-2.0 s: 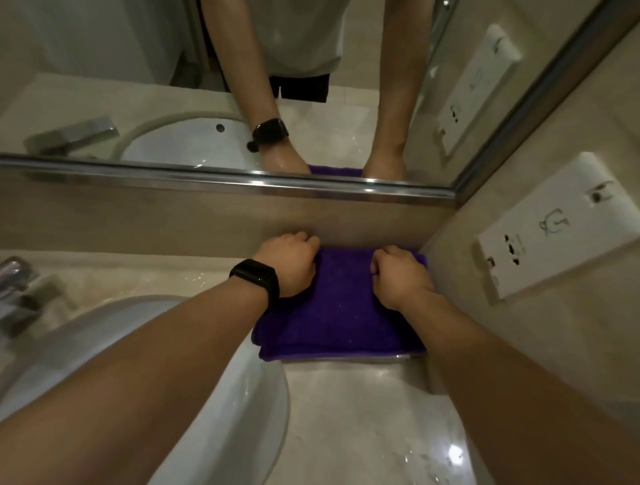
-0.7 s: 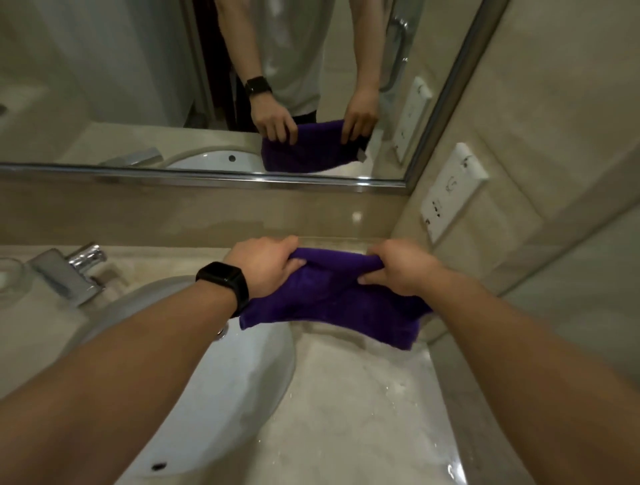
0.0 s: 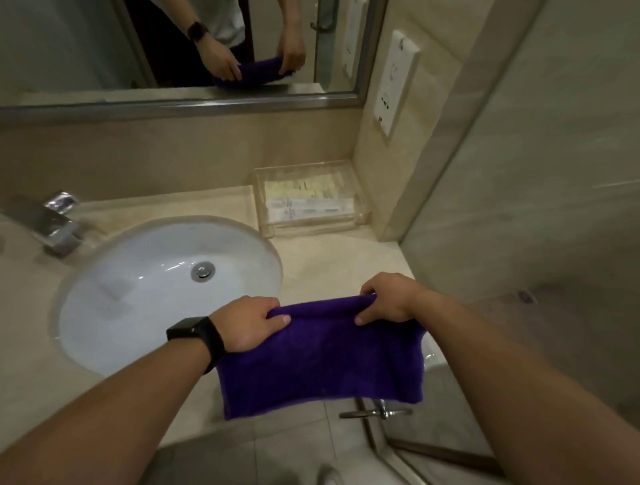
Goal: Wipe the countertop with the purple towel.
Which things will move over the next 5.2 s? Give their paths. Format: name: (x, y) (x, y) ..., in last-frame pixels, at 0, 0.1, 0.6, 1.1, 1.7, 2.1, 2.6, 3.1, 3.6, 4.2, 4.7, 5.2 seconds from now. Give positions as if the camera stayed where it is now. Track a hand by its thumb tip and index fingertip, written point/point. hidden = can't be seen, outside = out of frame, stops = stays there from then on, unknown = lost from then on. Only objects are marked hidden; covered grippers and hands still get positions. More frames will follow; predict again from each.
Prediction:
purple towel: (322, 355) (325, 348) (324, 339) (325, 288) (367, 289) (376, 330) (284, 373) (154, 418) (67, 435) outside outside outside
left hand: (289, 314)/(279, 325) (289, 305)/(285, 304) (284, 316)/(294, 294) (320, 277)/(302, 251) (370, 280)/(369, 254) (376, 325)/(372, 293) (274, 367)/(272, 331) (134, 411)/(134, 368) (35, 437)/(33, 395) outside outside outside
right hand: (355, 321)/(360, 308) (372, 301)/(370, 291) (290, 332)/(295, 301) (302, 277)/(299, 249) (375, 278)/(376, 255) (382, 322)/(383, 294) (281, 358)/(287, 324) (141, 403)/(153, 359) (44, 429)/(69, 387) outside outside outside

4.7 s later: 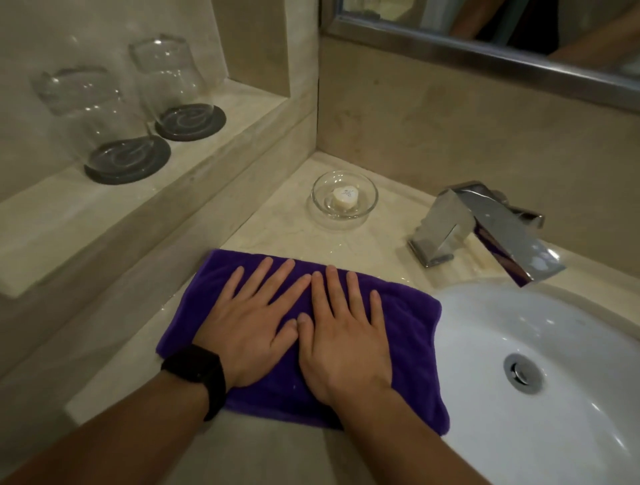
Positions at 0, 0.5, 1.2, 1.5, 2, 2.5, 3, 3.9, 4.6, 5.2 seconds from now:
purple towel: (308, 338) (319, 291) (333, 250) (336, 242) (330, 264) (281, 371) outside (319, 279) (330, 277) (289, 407)
glass soap dish with soap: (345, 196) (345, 196) (350, 177) (347, 169) stops
left hand: (295, 317)/(308, 267) (305, 269)/(314, 228) (321, 227)/(326, 195) (323, 218)/(328, 187) (313, 246)/(318, 212) (256, 346)/(268, 297) (167, 470)/(206, 387) (300, 247)/(311, 212) (312, 252)/(324, 215) (262, 367)/(285, 318)
right hand: (305, 309)/(318, 267) (313, 263)/(325, 227) (325, 223)/(335, 194) (331, 213)/(336, 185) (320, 242)/(329, 211) (261, 346)/(282, 297) outside/(217, 399) (306, 245)/(319, 211) (320, 255)/(333, 221) (268, 386)/(294, 330)

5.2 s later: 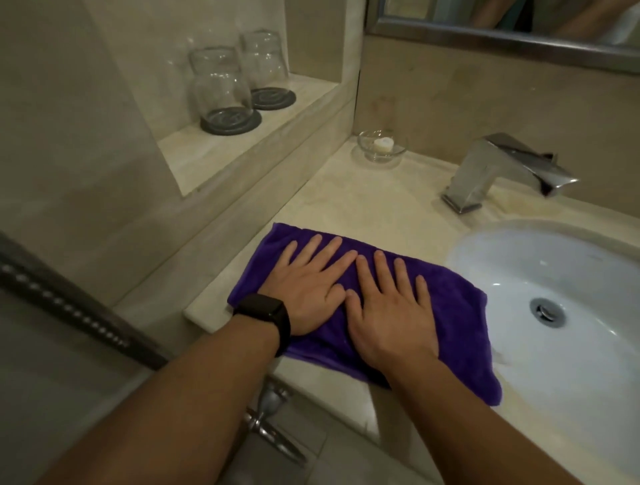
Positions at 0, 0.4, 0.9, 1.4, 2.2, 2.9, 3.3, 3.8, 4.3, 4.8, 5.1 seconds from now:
purple towel: (365, 308) (375, 376) outside outside outside outside outside outside outside outside outside
left hand: (340, 279)/(354, 243) (355, 345)/(361, 295) outside/(574, 406) outside outside outside outside outside outside outside outside
right hand: (350, 285)/(364, 248) (364, 356)/(376, 307) outside/(605, 432) outside outside outside outside outside outside outside outside

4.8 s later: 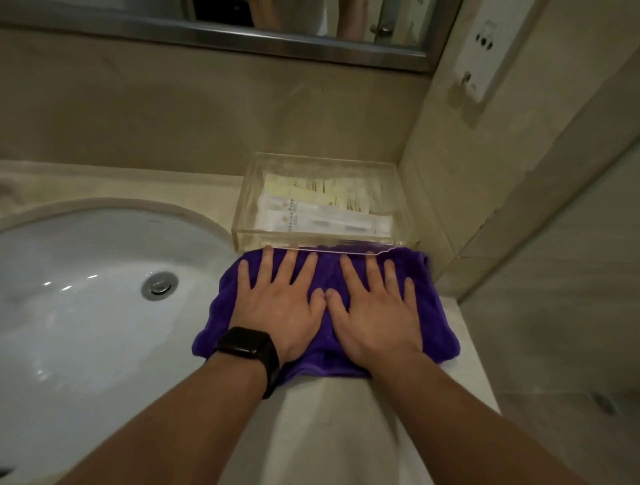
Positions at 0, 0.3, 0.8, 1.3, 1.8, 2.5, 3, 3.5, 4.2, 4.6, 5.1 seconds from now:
purple towel: (326, 312) (327, 300) (335, 356) outside outside outside outside outside outside outside outside
left hand: (318, 283)/(311, 245) (318, 271)/(312, 238) (329, 330)/(320, 282) (414, 484)/(391, 398) outside/(361, 425) outside outside outside outside outside outside
right hand: (332, 286)/(347, 250) (334, 273)/(347, 242) (343, 338)/(361, 293) outside/(448, 426) outside/(408, 438) outside/(39, 445) outside outside outside outside outside

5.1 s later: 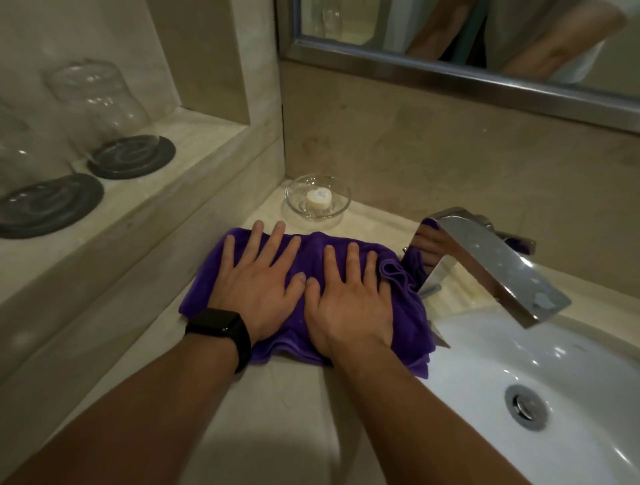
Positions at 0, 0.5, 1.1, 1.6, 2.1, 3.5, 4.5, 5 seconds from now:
purple towel: (312, 298) (293, 359) (295, 372) (300, 383) (502, 404) (606, 335) (527, 310) (498, 306)
left hand: (302, 268)/(296, 230) (292, 343)/(279, 287) (300, 306)/(300, 274) (310, 309)/(276, 308) (501, 335)/(468, 310) (632, 329)/(615, 301) (544, 297)/(525, 269) (506, 292)/(491, 254)
right hand: (313, 275)/(332, 240) (305, 340)/(331, 291) (387, 324)/(390, 292) (404, 324)/(413, 322) (600, 341)/(636, 351) outside (552, 294)/(553, 270) (525, 288)/(508, 257)

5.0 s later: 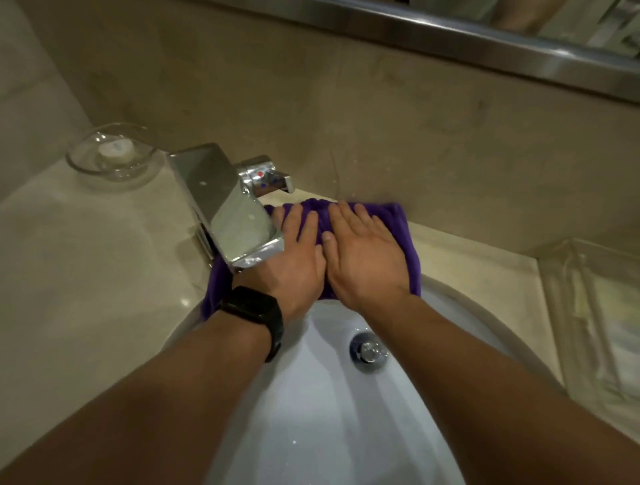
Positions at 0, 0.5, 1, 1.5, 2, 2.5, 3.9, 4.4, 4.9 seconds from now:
purple towel: (315, 255) (366, 262) (435, 283) (344, 261) (269, 285) (197, 328) outside outside outside
left hand: (317, 239)/(310, 201) (394, 246)/(380, 215) (463, 276)/(459, 243) (351, 260)/(347, 214) (254, 302)/(254, 243) (186, 323)/(173, 269) outside/(54, 433) outside outside
right hand: (328, 232)/(333, 203) (406, 248)/(404, 225) (477, 277)/(488, 252) (362, 244)/(371, 212) (275, 271)/(278, 235) (196, 303)/(208, 264) outside/(91, 423) outside outside

